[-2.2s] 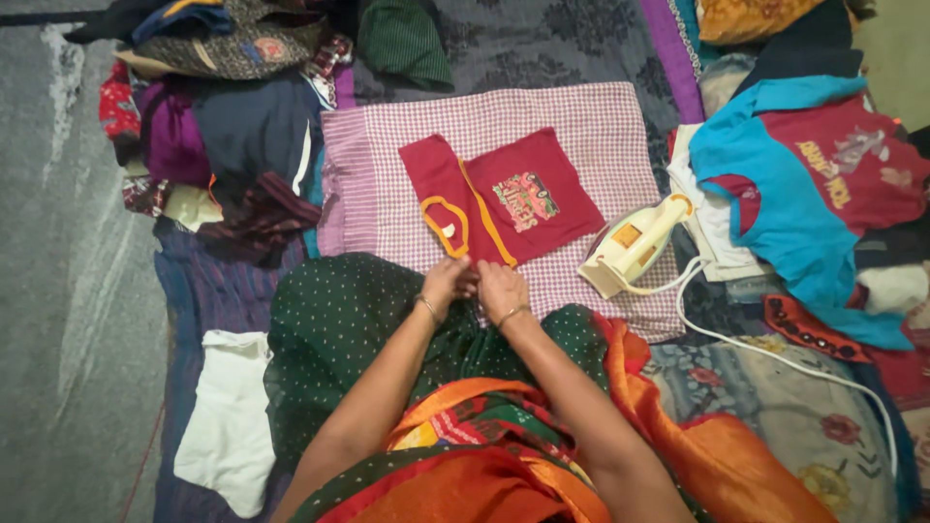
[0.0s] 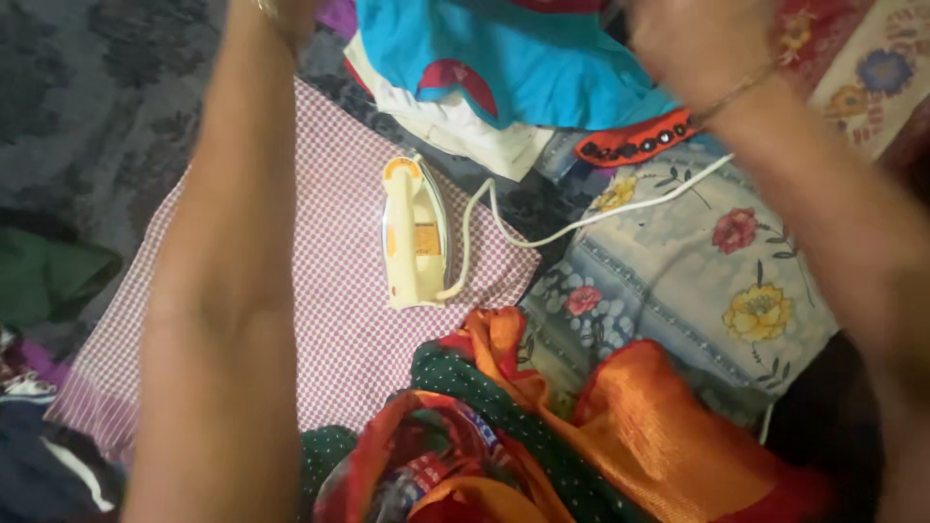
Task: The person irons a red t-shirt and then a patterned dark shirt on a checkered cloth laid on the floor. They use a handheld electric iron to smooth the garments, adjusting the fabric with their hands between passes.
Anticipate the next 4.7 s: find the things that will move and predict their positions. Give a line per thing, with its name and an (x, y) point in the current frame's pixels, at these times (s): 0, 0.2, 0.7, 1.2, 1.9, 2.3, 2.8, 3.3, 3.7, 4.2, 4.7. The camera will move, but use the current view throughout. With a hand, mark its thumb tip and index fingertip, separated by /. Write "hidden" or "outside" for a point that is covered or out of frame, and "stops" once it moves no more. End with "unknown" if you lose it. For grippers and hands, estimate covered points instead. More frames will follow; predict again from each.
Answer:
red t-shirt with yellow trim: (552, 6) outside stops
dark patterned shirt with beige trim: outside outside outside outside outside outside outside outside (5, 400) outside (33, 425)
left hand: outside (379, 30)/(367, 27) (386, 100)/(365, 78) (419, 94)/(396, 69) (338, 192)/(317, 166) (258, 357)/(240, 343) (224, 366)/(207, 359) (60, 431)/(23, 466) outside/(12, 438) (49, 434)/(79, 420) (199, 429)/(221, 417)
right hand: (634, 10)/(638, 14) (564, 95)/(564, 91) (503, 106)/(491, 49) (504, 89)/(488, 46) (386, 126)/(365, 88) (362, 287)/(325, 274) (310, 349)/(263, 318) (316, 358)/(271, 312) (318, 357)/(270, 310) (312, 357)/(264, 310) (260, 343)/(276, 326)

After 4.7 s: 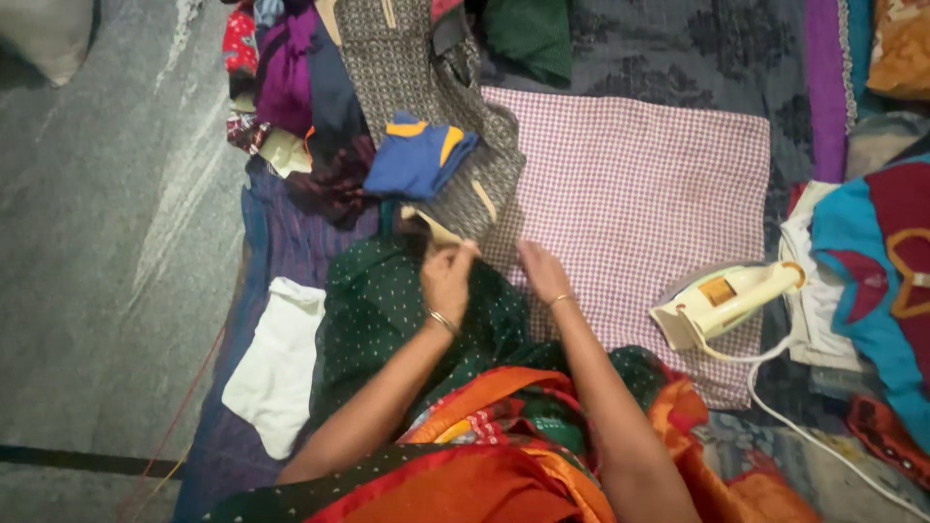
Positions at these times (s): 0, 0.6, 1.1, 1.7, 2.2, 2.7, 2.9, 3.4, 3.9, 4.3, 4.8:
dark patterned shirt with beige trim: (436, 109) (456, 157) (553, 203) (566, 248) (551, 269) (539, 269) (540, 261) (566, 275) (594, 292) (606, 300) (539, 287)
small blue garment with yellow trim: (418, 157) (466, 207) (465, 212) hidden hidden hidden hidden hidden hidden hidden hidden
left hand: (469, 246)/(473, 255) (476, 244)/(447, 218) (462, 242)/(452, 217) (504, 187)/(496, 153) (533, 244)/(527, 218) (528, 207)/(522, 203) (538, 204)/(530, 208) (545, 231)/(547, 238) (594, 226)/(586, 221) (562, 250)/(555, 246) (441, 245)/(437, 239)
right hand: (513, 244)/(516, 245) (521, 250)/(514, 242) (627, 240)/(619, 218) (670, 290)/(660, 284) (669, 282)/(671, 281) (575, 281)/(599, 260) (572, 282)/(601, 259) (597, 264)/(590, 237) (666, 258)/(640, 239) (681, 248)/(662, 238) (597, 286)/(598, 284)

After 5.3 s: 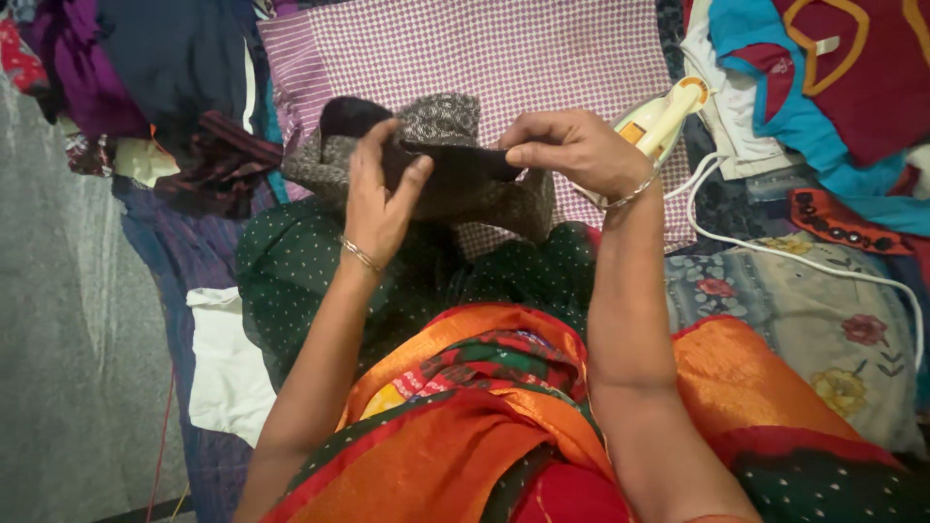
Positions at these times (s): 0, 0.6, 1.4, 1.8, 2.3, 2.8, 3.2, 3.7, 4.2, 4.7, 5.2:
dark patterned shirt with beige trim: (436, 167) (448, 195) (438, 189) (448, 194) (444, 166) (483, 166) (486, 135) (625, 13) (467, 100) (466, 107) (482, 114)
left hand: (422, 164)/(392, 123) (432, 166)/(421, 158) (365, 236)/(340, 198) (365, 259)/(354, 244) (321, 196)/(306, 184) (357, 150)/(321, 114) (363, 90)/(332, 64) outside (401, 167)/(392, 166) (409, 170)/(394, 170) (372, 129)/(361, 122)
right hand: (513, 160)/(503, 156) (476, 191)/(476, 136) (498, 151)/(490, 132) (506, 154)/(498, 130) (536, 131)/(526, 104) (640, 107)/(655, 77) (619, 70)/(625, 40) unknown

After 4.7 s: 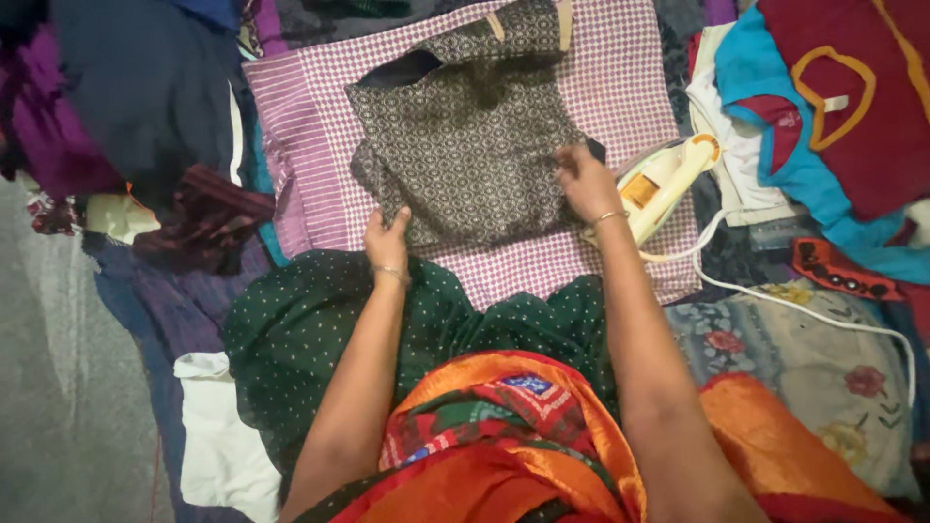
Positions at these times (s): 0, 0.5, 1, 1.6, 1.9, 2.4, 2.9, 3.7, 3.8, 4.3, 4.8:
dark patterned shirt with beige trim: (468, 142) (484, 154) (489, 157) (521, 156) (527, 153) (489, 146) (490, 139) (462, 116) (461, 114) (477, 110) (477, 110)
left hand: (407, 210)/(389, 206) (367, 173)/(354, 164) (401, 118)/(379, 97) (404, 171)/(403, 165) (405, 117)/(392, 123) (408, 124)/(374, 109) (411, 154)/(375, 128) (326, 139)/(305, 117) (330, 140)/(307, 116) (426, 153)/(411, 114) (413, 126)/(387, 89)
right hand: (559, 171)/(561, 153) (578, 107)/(579, 93) (569, 85)/(602, 51) (666, 103)/(676, 78) (640, 41)/(655, 19) (552, 123)/(557, 105) (494, 156)/(520, 112) (502, 174)/(527, 138) (506, 171)/(532, 138) (452, 221)/(445, 194) (459, 226)/(454, 198)

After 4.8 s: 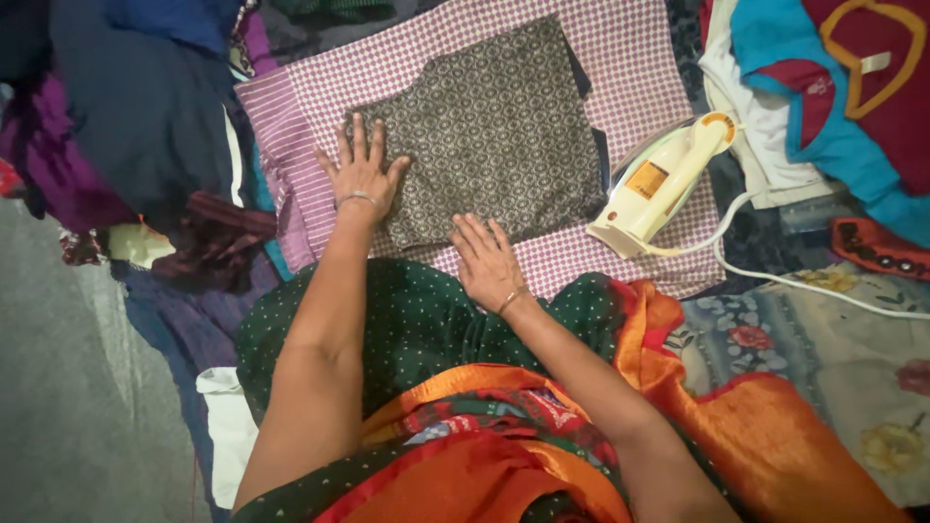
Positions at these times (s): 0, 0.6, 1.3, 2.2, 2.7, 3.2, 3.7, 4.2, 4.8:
cream and orange electric iron: (658, 185) (658, 185) (658, 175) (723, 168) (708, 177) (708, 177) (708, 177) (708, 177) (703, 151)
left hand: (407, 159)/(377, 120) (413, 216)/(399, 175) (421, 230)/(417, 203) (465, 246)/(471, 223) (472, 248)/(485, 222) (471, 252)/(492, 222) (465, 248)/(487, 220) (460, 248)/(487, 219) (452, 252)/(477, 225)
right hand: (461, 262)/(454, 233) (457, 261)/(450, 230) (682, 142)/(719, 138) (743, 133)/(778, 120) (605, 137)/(615, 128) (609, 110)/(610, 105) (590, 124)/(599, 124) (611, 127)/(614, 124) (705, 108)/(732, 85)

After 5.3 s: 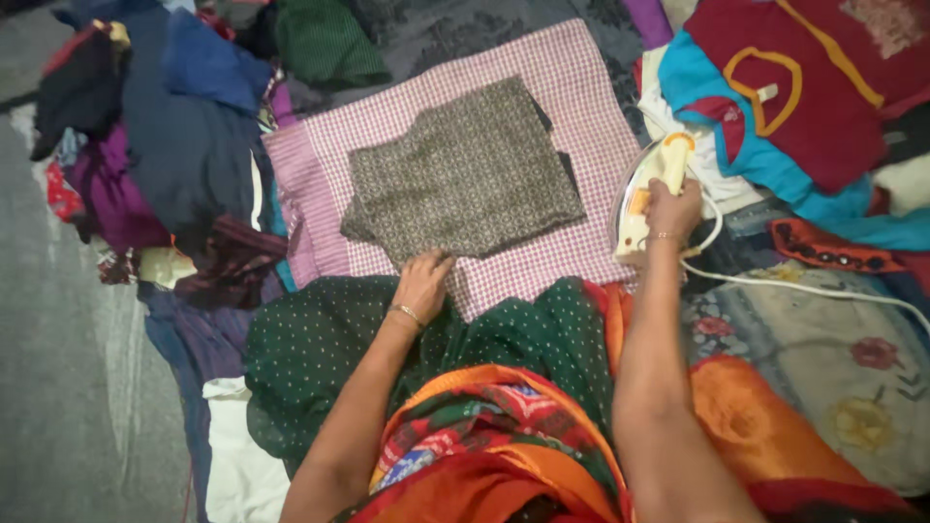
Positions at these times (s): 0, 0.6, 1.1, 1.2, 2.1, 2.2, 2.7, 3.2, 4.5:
cream and orange electric iron: (654, 200) (491, 181) (469, 145) (469, 140) (505, 138) (503, 130) (523, 175) (451, 180) (414, 192)
left hand: (443, 282)/(452, 258) (468, 283)/(465, 247) (470, 284)/(465, 254) (469, 283)/(465, 254) (451, 266)/(441, 242) (451, 266)/(441, 243) (447, 268)/(436, 245) (449, 268)/(437, 248) (407, 258)/(392, 245)
right hand: (654, 180)/(665, 181) (488, 165)/(502, 152) (462, 124)/(477, 112) (463, 120)/(477, 106) (502, 116)/(521, 104) (499, 108)/(521, 93) (514, 153)/(534, 135) (443, 169)/(456, 154) (397, 173)/(413, 158)

